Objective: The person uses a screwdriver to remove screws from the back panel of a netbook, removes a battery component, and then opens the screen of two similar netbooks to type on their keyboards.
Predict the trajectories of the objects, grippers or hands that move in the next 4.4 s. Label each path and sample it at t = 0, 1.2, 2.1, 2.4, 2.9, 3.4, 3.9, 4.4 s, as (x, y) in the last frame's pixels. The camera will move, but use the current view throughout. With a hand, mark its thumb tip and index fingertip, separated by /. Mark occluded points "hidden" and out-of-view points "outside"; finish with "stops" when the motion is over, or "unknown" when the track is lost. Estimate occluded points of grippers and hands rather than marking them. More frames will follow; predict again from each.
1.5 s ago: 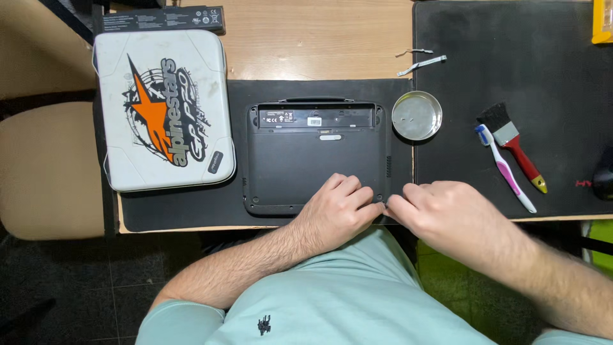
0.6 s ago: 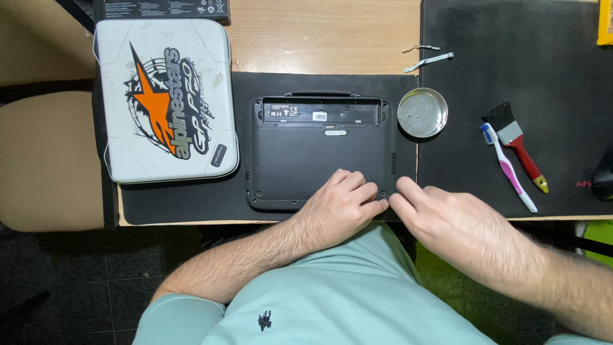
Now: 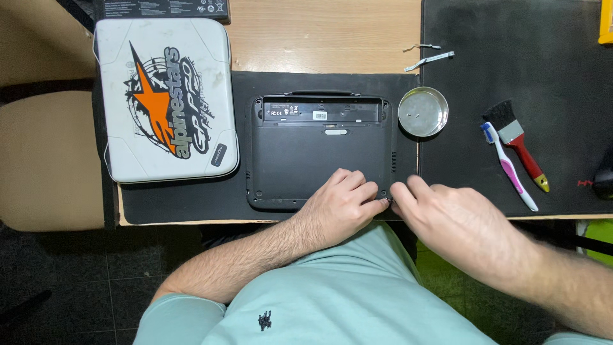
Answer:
right hand: (410, 205)/(412, 207) (414, 205)/(413, 211) (422, 204)/(412, 213) (418, 206)/(411, 211) (421, 202)/(416, 213) (422, 202)/(411, 212) (414, 199)/(408, 202) (466, 158)/(472, 153)

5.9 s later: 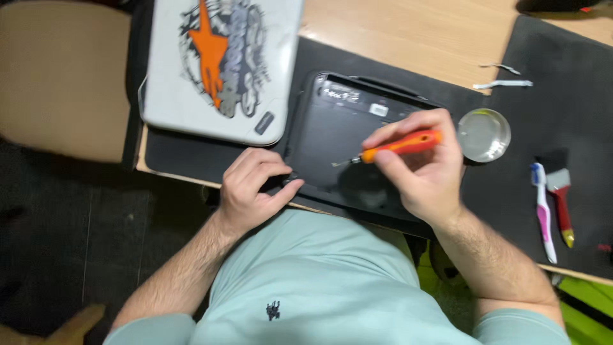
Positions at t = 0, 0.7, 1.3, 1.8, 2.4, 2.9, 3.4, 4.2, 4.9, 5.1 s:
orange and red screwdriver: (395, 148) (328, 163) (322, 166) (298, 183) (291, 180) (292, 186) (293, 183) hidden hidden hidden
left hand: (300, 176)/(290, 171) (288, 187)/(279, 189) (289, 191)/(290, 182) (292, 190)/(289, 184) (285, 186)/(282, 186) (285, 189)/(282, 184) (286, 188)/(278, 187) (283, 192)/(277, 188) (289, 198)/(277, 193) (290, 198)/(278, 190)
right hand: (377, 150)/(405, 131) (312, 169)/(331, 151) (305, 171)/(321, 157) (296, 181)/(303, 186) (300, 177)/(306, 178) (298, 186)/(319, 196) (300, 177)/(323, 193) (308, 182)/(302, 190) (290, 187)/(291, 181) (297, 184)/(298, 180)

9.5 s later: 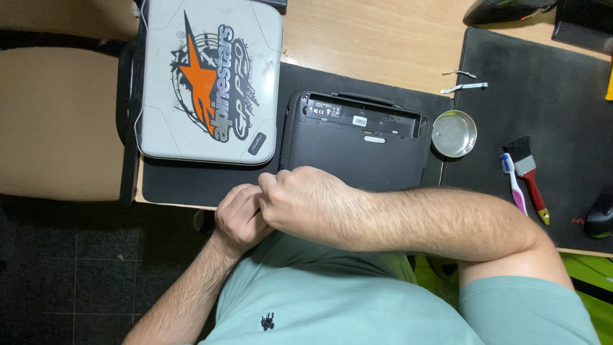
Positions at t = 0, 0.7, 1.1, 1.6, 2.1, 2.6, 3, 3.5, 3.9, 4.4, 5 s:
orange and red screwdriver: hidden (412, 209) (494, 144) (482, 141) (460, 141) (412, 141) (412, 148) (411, 153) (407, 155) (389, 182) (360, 206)
left hand: (280, 210)/(270, 209) (293, 206)/(286, 199) (343, 211)/(333, 210) (343, 208)/(333, 209) (351, 187)/(345, 182) (361, 160)/(368, 156) (359, 161)/(363, 160) (357, 162)/(359, 163) (357, 162)/(360, 161) (323, 194)/(320, 190) (323, 211)/(318, 210)
right hand: (282, 199)/(281, 196) (384, 209)/(389, 204) (484, 129)/(493, 133) (469, 128)/(482, 131) (465, 131)/(474, 125) (399, 138)/(413, 127) (399, 149)/(416, 137) (391, 154)/(416, 141) (383, 157)/(410, 145) (372, 183)/(394, 171) (337, 205)/(357, 197)

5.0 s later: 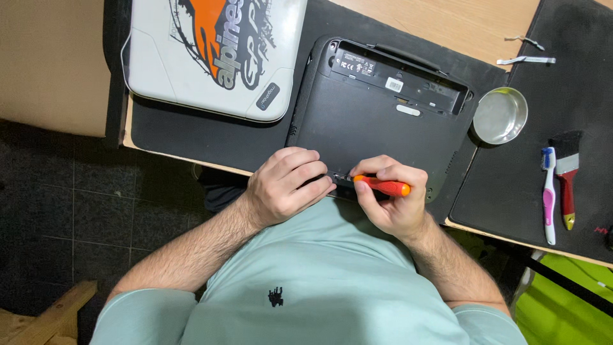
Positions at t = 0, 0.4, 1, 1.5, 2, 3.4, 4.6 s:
right hand: (353, 180)/(379, 174) (349, 179)/(370, 174) (351, 176)/(368, 176) (359, 175)/(379, 170) (352, 175)/(373, 172) (354, 184)/(360, 200) (348, 186)/(358, 179)

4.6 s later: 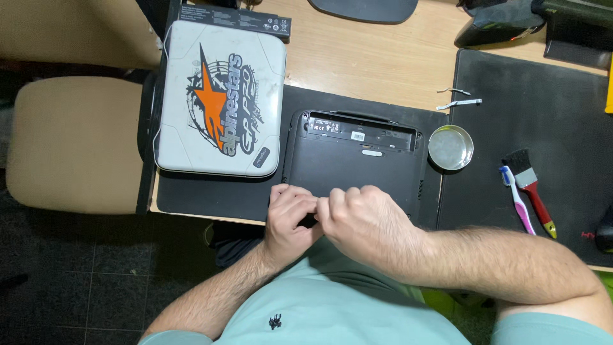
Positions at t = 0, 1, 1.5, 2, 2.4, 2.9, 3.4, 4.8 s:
left hand: (327, 209)/(321, 213) (325, 214)/(322, 217) (326, 211)/(322, 214) (331, 208)/(324, 218) (329, 210)/(320, 221) (328, 211)/(318, 219) (327, 207)/(318, 218) (331, 214)/(329, 198)
right hand: (334, 218)/(341, 211) (325, 226)/(324, 216) (328, 225)/(329, 213) (334, 224)/(336, 212) (333, 225)/(338, 212) (327, 222)/(327, 208) (323, 222)/(320, 212) (341, 227)/(344, 229)

